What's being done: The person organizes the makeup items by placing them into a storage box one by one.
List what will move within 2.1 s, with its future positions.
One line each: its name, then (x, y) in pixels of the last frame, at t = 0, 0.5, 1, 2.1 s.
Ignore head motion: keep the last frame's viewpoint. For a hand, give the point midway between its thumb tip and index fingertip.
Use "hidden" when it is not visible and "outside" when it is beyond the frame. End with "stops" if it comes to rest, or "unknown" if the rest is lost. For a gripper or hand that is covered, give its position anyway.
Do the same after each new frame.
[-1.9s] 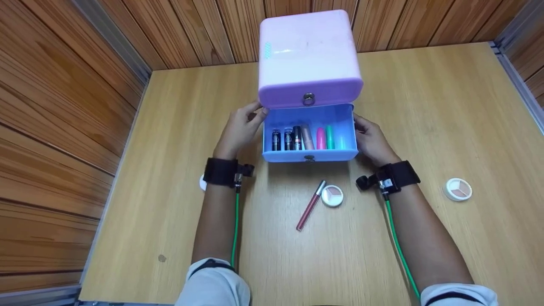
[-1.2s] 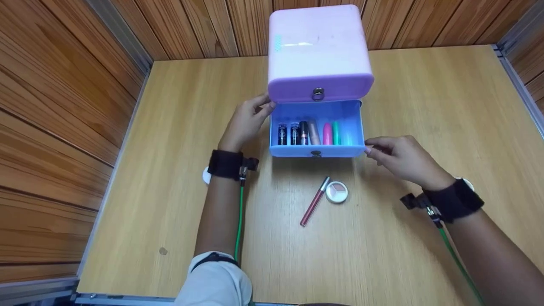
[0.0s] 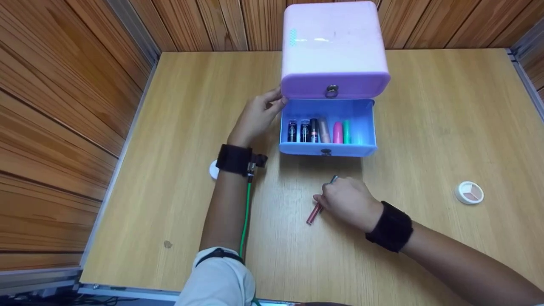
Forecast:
red lip gloss with silver cap: (320, 204) (318, 203) (314, 201) (357, 157)
right hand: (328, 202) (323, 206) (324, 206) (361, 162)

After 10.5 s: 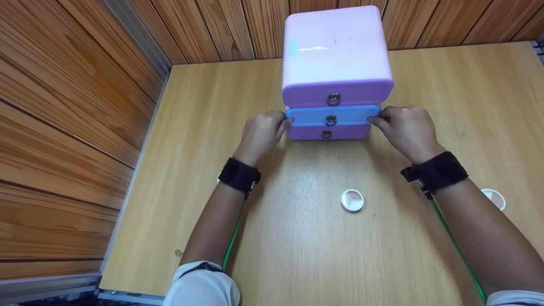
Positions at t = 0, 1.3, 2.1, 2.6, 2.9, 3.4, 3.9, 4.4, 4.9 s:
purple drawer: (327, 133) (327, 133) (328, 132) (329, 144) (329, 150) (330, 157) stops
left hand: (291, 124) (293, 110) stops
right hand: (378, 120) (335, 147) (330, 146) (328, 164) (331, 176) (332, 191) (331, 196) (348, 199) (351, 203)

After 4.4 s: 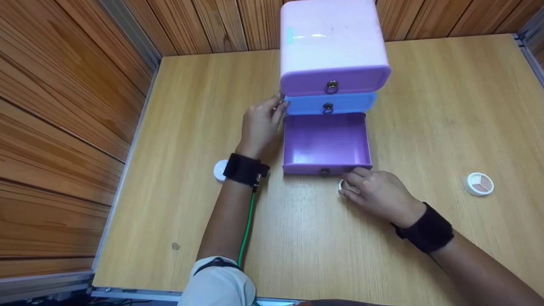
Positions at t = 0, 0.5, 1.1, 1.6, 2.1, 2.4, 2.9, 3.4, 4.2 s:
round white concealer palette: (344, 187) (348, 188) (348, 193) (336, 188) (317, 166) (310, 152) (303, 143) (298, 148) (297, 152)
right hand: (346, 186) (349, 190) (350, 195) (335, 189) (317, 168) (309, 157) (303, 148) (301, 154) (303, 158)

